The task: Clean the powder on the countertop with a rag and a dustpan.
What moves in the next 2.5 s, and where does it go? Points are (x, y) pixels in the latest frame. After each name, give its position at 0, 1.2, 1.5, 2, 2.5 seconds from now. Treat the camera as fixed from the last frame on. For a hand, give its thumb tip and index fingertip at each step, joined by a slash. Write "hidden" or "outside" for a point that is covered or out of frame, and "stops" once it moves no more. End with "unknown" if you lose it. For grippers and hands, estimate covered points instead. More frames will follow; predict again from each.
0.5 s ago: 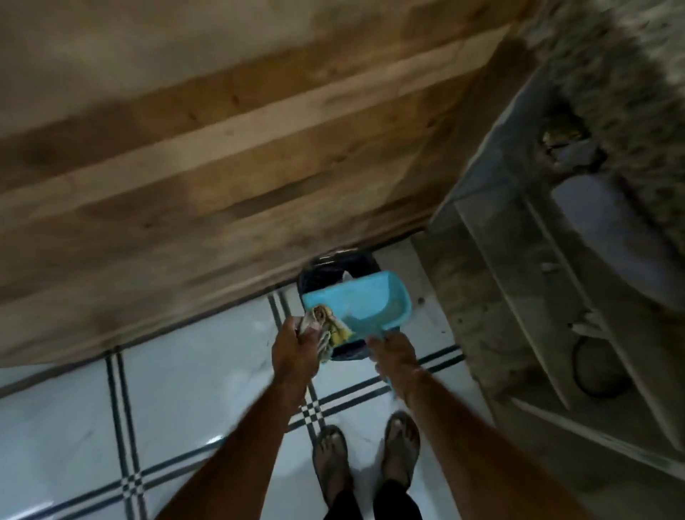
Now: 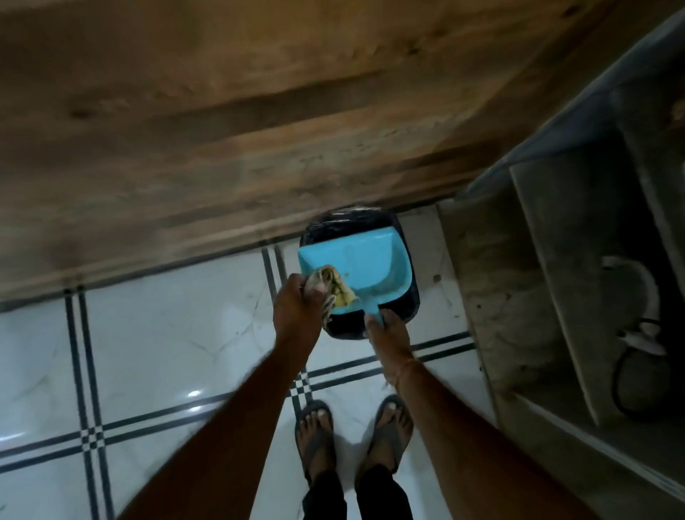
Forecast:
yellow and grey patterned rag: (330, 288) (427, 339) outside hidden hidden
left hand: (322, 286)/(318, 294) (436, 381)/(430, 355) unknown
right hand: (365, 317)/(369, 326) (431, 336)/(404, 319) outside unknown

